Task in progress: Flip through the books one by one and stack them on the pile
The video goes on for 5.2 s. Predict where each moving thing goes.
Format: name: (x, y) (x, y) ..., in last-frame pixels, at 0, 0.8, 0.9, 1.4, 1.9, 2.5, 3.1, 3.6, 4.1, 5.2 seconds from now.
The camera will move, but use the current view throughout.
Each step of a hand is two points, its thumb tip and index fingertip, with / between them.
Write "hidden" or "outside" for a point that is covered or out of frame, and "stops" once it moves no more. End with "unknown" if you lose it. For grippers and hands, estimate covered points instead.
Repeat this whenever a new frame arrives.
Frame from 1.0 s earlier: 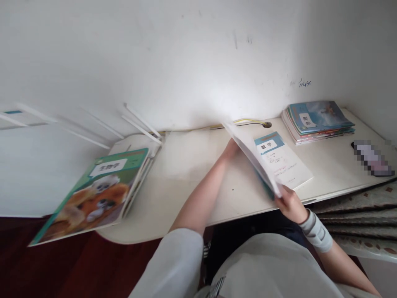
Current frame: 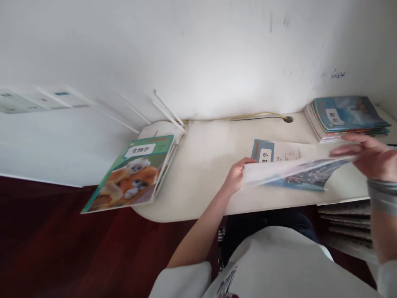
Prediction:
blue math textbook: (290, 168) (284, 178) (285, 180) (283, 180) (289, 168) (283, 164) (283, 163) (283, 163) (275, 161) (272, 163)
left hand: (255, 171)/(256, 166) (258, 179)/(260, 173) (257, 179)/(261, 174) (261, 178)/(261, 173) (259, 171)/(254, 162) (276, 174)/(272, 157) (257, 138)/(256, 143) (256, 138)/(257, 138) (241, 142)/(243, 138) (266, 155)/(262, 145)
right hand: (381, 151)/(339, 140) (268, 178)/(267, 186) (270, 176)/(266, 182) (260, 170)/(262, 178) (277, 135)/(276, 138) (291, 177)/(286, 163) (312, 144)/(313, 147) (311, 141)/(310, 142) (295, 136)/(293, 132) (275, 154)/(276, 144)

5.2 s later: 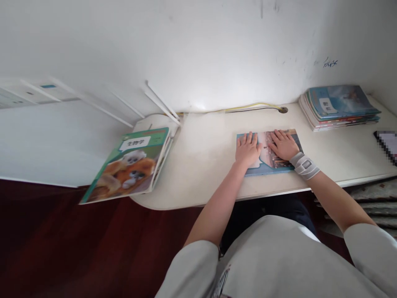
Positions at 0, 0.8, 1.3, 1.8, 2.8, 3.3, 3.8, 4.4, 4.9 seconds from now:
left hand: (261, 144)/(257, 135) (269, 142)/(265, 132) (241, 137)/(233, 135) (238, 129)/(237, 128) (237, 126)/(235, 134) (240, 134)/(238, 136) (266, 137)/(267, 135) (260, 138)/(257, 131) (261, 142)/(257, 135)
right hand: (269, 143)/(271, 134) (269, 137)/(268, 133) (283, 133)/(281, 128) (272, 131)/(269, 126) (294, 123)/(294, 126) (290, 128)/(291, 130) (270, 135)/(271, 134) (273, 138)/(274, 129) (321, 175)/(319, 176)

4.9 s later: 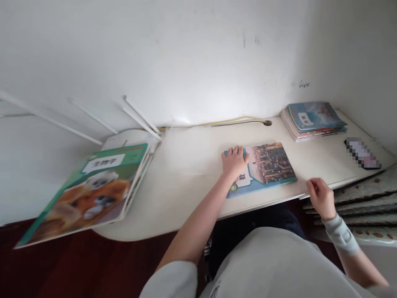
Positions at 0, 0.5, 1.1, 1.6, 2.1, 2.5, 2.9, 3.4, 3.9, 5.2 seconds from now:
blue math textbook: (261, 168) (286, 191) (334, 130) (322, 119) (316, 113) (317, 112) (308, 115) stops
clear plastic book cover: hidden hidden hidden hidden hidden hidden hidden (189, 152) (235, 134) (249, 169)
left hand: (249, 155)/(244, 148) (264, 174)/(258, 163) (250, 187)/(248, 172) (250, 189)/(249, 176) (251, 188)/(249, 176) (252, 188)/(251, 177) (242, 182)/(242, 173) (203, 167)/(203, 168) (243, 173)/(249, 167) (122, 194)/(108, 190)
right hand: (306, 183)/(305, 184) (313, 202)/(310, 202) (368, 134)/(366, 131) unknown

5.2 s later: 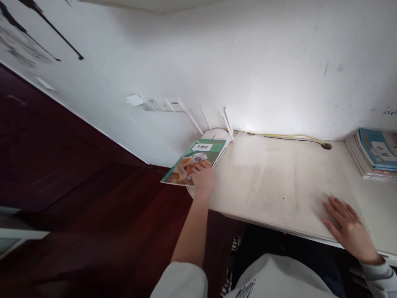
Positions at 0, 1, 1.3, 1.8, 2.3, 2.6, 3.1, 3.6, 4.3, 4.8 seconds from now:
green biology textbook with monkeys: (195, 162) (270, 180) (269, 174) (275, 185) (275, 185) (276, 185) (278, 184) (282, 185) stops
left hand: (208, 169)/(202, 163) (255, 179)/(254, 168) (255, 172)/(255, 163) (250, 194)/(248, 186) (256, 203)/(250, 192) (252, 200)/(250, 205) (255, 206)/(257, 195) (314, 214)/(323, 209) (330, 223)/(335, 220) (317, 216)/(322, 218)
right hand: (324, 221)/(324, 204) (325, 216)/(323, 203) (325, 216)/(322, 203) (333, 226)/(327, 211) (333, 227)/(329, 210) (333, 227)/(329, 210) (334, 227)/(329, 210) (335, 218)/(342, 203) (347, 218)/(346, 205) (346, 216)/(343, 206)

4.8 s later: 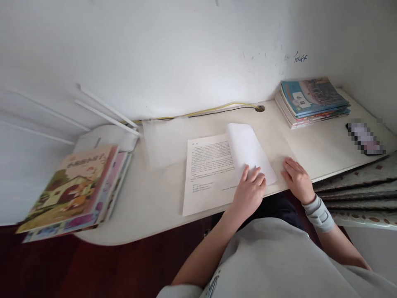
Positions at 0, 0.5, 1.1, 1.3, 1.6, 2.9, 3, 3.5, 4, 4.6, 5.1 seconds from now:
green biology textbook with monkeys: (225, 171) (226, 169) (229, 171) (230, 170) (232, 170) (238, 168) (238, 167) (239, 169) (240, 167) (253, 162) (252, 163)
left hand: (261, 185)/(267, 183) (272, 181)/(275, 178) (274, 186)/(279, 186) (277, 184)/(282, 183) (272, 183)/(279, 174) (272, 188)/(277, 172) (258, 188)/(259, 167) (188, 179)/(181, 168) unknown
right hand: (284, 171)/(281, 163) (287, 170)/(281, 162) (285, 170)/(281, 161) (285, 171)/(282, 162) (285, 171)/(283, 161) (283, 174)/(287, 161) (284, 173)/(287, 161) (245, 168)/(243, 156) (248, 164)/(244, 157) (260, 162)/(255, 154) (260, 162)/(255, 152)

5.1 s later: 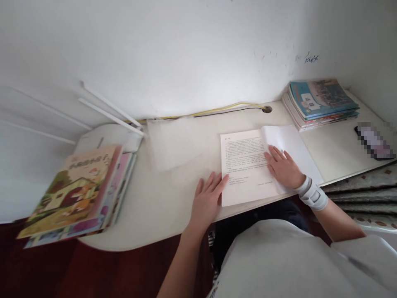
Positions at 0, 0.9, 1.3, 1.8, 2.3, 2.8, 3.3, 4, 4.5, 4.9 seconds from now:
green biology textbook with monkeys: (261, 166) (288, 157) (283, 159) (283, 158) (283, 159) (283, 159) (284, 160) (285, 159) (283, 159) (279, 163)
left hand: (218, 191)/(228, 176) (293, 166)/(306, 145) (268, 180)/(256, 163) (270, 181)/(257, 164) unknown
right hand: (269, 164)/(264, 153) (317, 142)/(288, 143) (298, 153)/(300, 138) (305, 152)/(304, 144) (304, 157)/(303, 153) (301, 158)/(302, 154) (304, 157)/(302, 152) (310, 155)/(306, 153) (327, 157)/(319, 141) (271, 181)/(272, 154)

